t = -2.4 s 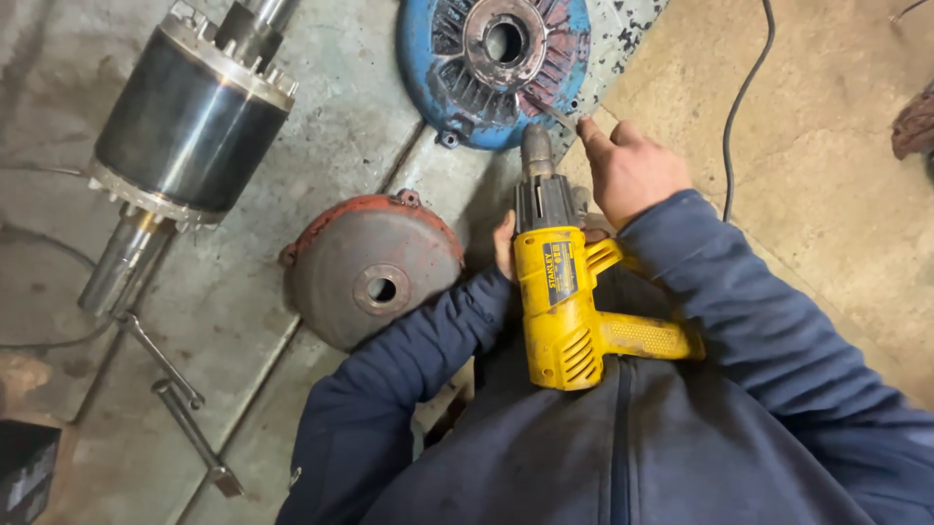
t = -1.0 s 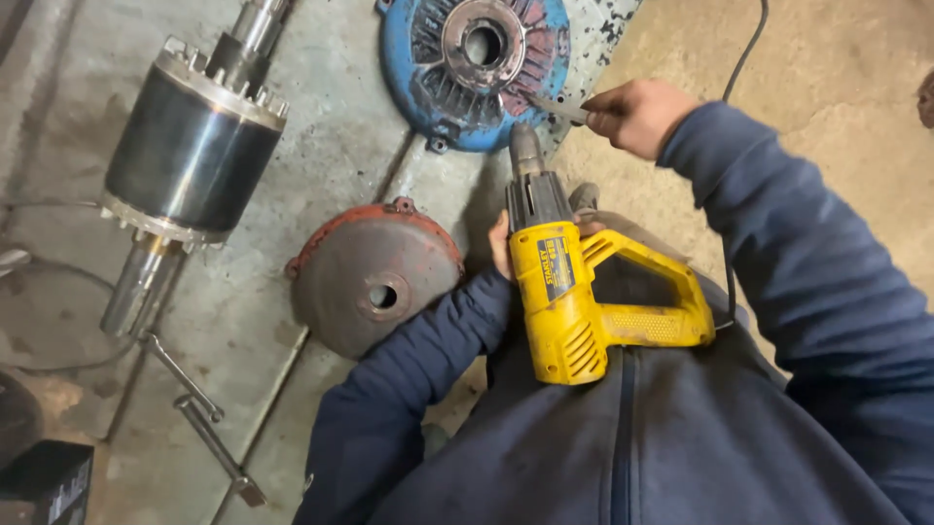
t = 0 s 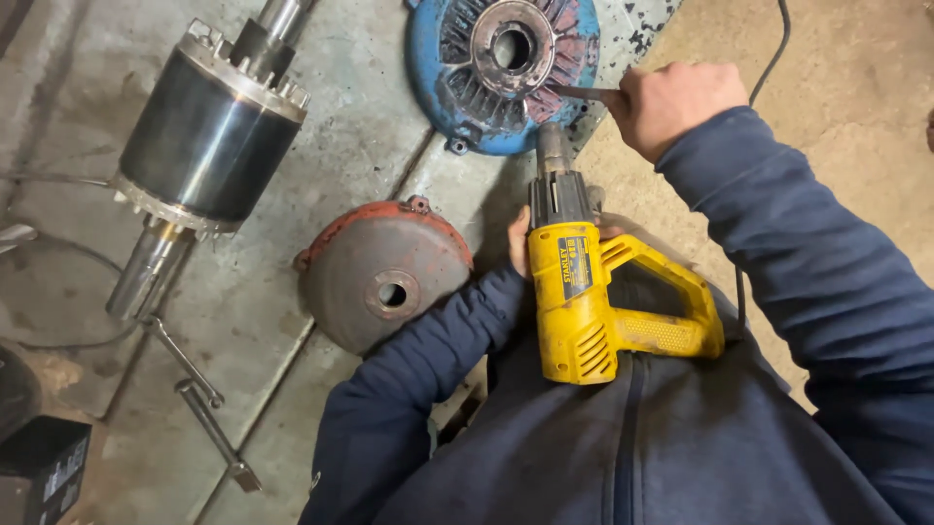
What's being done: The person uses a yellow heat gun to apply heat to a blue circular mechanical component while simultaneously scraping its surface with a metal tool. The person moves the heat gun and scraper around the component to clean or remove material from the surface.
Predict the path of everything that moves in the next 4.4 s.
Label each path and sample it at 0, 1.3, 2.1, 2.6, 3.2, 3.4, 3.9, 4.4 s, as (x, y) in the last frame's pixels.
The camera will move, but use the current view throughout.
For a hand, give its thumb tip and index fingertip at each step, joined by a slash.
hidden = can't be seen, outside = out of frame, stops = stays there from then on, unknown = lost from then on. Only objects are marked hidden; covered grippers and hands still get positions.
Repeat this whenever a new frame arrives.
yellow heat gun: (569, 280) (566, 276) (608, 265) (583, 269) (579, 284) (575, 289) (579, 279) (580, 278)
metal scraper blade: (593, 95) (600, 103) (606, 119) (641, 127) (625, 127) (621, 104) (625, 106) (605, 116)
left hand: (519, 202)/(601, 216) (512, 207)/(596, 218) (541, 205)/(621, 204) (534, 185)/(608, 198) (540, 192)/(615, 222) (534, 193)/(609, 219) (541, 186)/(612, 212) (545, 186)/(611, 218)
right hand: (612, 96)/(646, 101) (622, 114)/(648, 116) (635, 123)/(638, 131) (639, 157)/(646, 154) (632, 136)/(632, 137) (623, 135)/(626, 142) stops

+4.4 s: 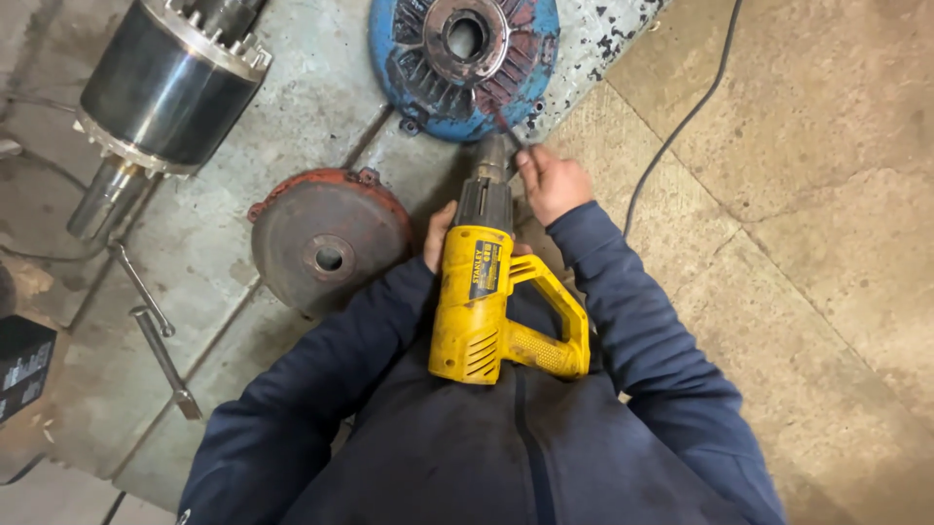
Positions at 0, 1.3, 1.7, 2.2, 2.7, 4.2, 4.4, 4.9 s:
yellow heat gun: (476, 284) (472, 282) (467, 279) (470, 279) (466, 277) (467, 275) (456, 282) (462, 274)
metal scraper blade: (514, 137) (540, 113) (510, 143) (504, 144) (510, 139) (513, 142) (524, 126) (506, 139)
left hand: (448, 198)/(509, 231) (442, 196)/(503, 223) (438, 193)/(500, 223) (438, 196)/(497, 219) (434, 199)/(490, 226) (431, 194)/(496, 223) (421, 197)/(490, 226) (427, 193)/(495, 219)

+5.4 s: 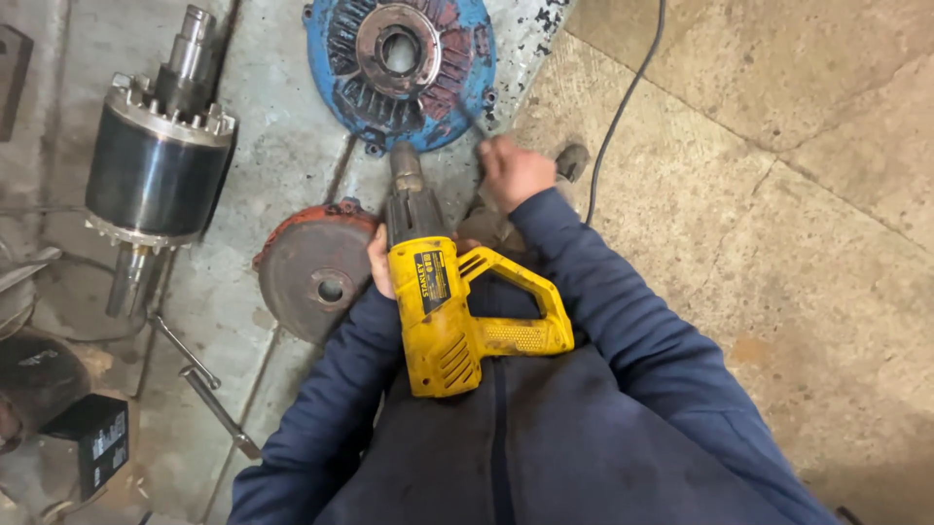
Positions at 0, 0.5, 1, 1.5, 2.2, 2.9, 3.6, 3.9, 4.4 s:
metal scraper blade: (477, 125) (458, 147) (460, 140) (466, 142) (461, 148) (460, 158) (457, 145) (448, 154) (461, 138)
left hand: (376, 222)/(455, 230) (378, 222)/(459, 235) (367, 228)/(448, 238) (365, 237)/(446, 237) (354, 234)/(442, 233) (355, 229)/(440, 229) (381, 227)/(458, 235) stops
right hand: (474, 154)/(488, 160) (472, 158)/(481, 163) (473, 163)/(493, 166) (480, 158)/(508, 160) (475, 163)/(499, 163) stops

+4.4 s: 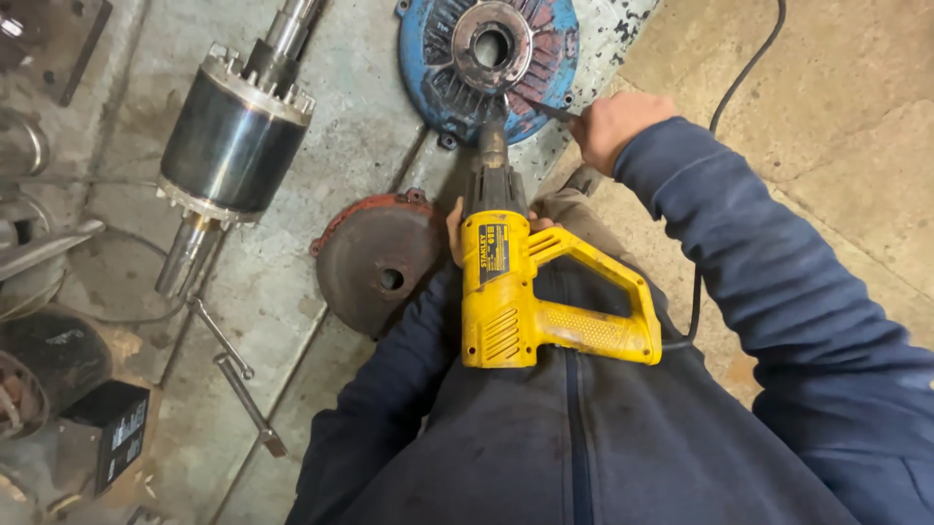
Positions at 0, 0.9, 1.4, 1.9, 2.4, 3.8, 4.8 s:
yellow heat gun: (498, 267) (502, 268) (502, 268) (507, 269) (509, 264) (518, 275) (505, 285)
metal scraper blade: (555, 112) (552, 119) (553, 123) (556, 121) (554, 109) (535, 113) (585, 127)
left hand: (457, 199)/(531, 215) (454, 200)/(534, 213) (452, 198)/(533, 212) (457, 197)/(536, 213) (461, 197)/(539, 214) (475, 200)/(552, 221) (456, 213)/(528, 219)
right hand: (565, 138)/(587, 145) (575, 141)/(592, 151) (580, 139)/(599, 151) (577, 140)/(592, 150) (576, 142)/(590, 148) (554, 128)/(577, 136) (590, 154)/(610, 169)

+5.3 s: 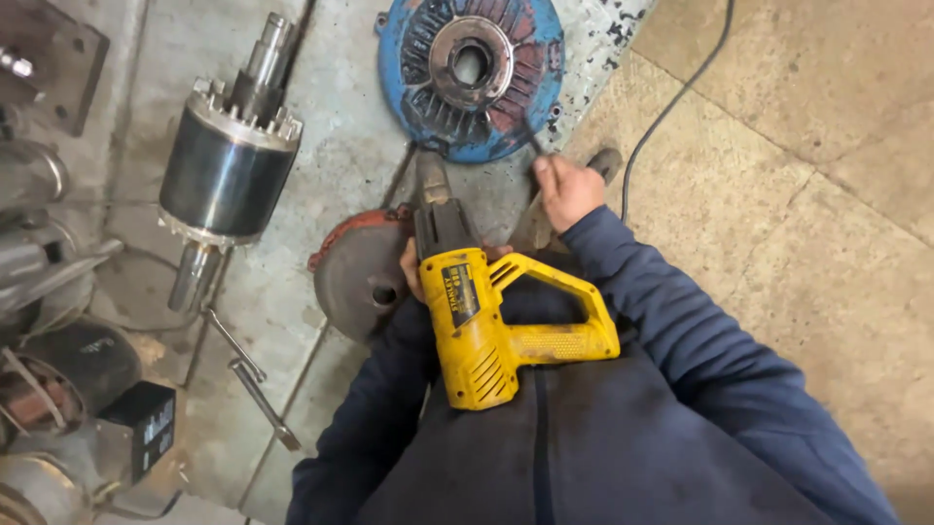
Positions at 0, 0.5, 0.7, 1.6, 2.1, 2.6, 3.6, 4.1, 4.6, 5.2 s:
yellow heat gun: (463, 305) (484, 299) (488, 291) (514, 284) (500, 288) (461, 306) (495, 328) (445, 272) (443, 269) (466, 272)
metal scraper blade: (534, 143) (502, 182) (583, 115) (584, 31) (576, 86) outside outside (241, 76) (343, 102) (493, 141)
blue circular motor end cover: (470, 70) (470, 70) (470, 70) (470, 70) (470, 70) (430, 62) (393, 81) (402, 64) (396, 96) (396, 96)
left hand: (414, 243)/(481, 244) (430, 220)/(508, 227) (427, 222)/(506, 226) (442, 226)/(512, 204) (428, 240)/(497, 219) (388, 256)/(461, 239) (415, 327)/(452, 272) (383, 244)/(435, 214) (391, 218)/(439, 201) (405, 221)/(458, 212)
right hand: (526, 168)/(534, 174) (523, 187)/(525, 185) (585, 133)/(583, 140) (597, 46)/(576, 84) (552, 98)/(564, 98) outside outside (252, 78)/(255, 61) unknown

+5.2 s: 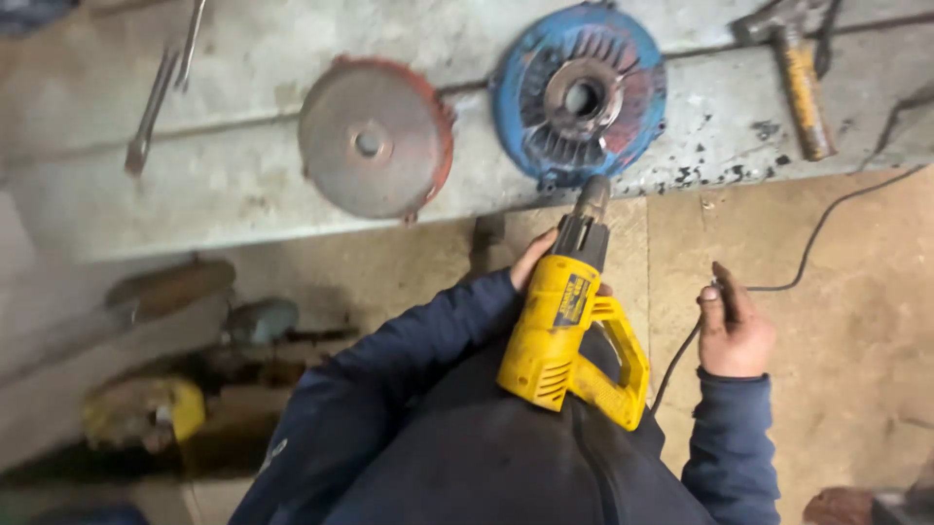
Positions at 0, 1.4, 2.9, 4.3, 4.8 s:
metal scraper blade: (719, 289) (665, 183) (693, 199) (705, 221) (700, 237)
left hand: (552, 222)/(604, 271) (569, 217)/(621, 261) (571, 215)/(620, 267) stops
right hand: (713, 288)/(719, 264) (668, 251)/(678, 213) (708, 246)/(704, 217) (712, 259)/(719, 239) (705, 277)/(711, 256)

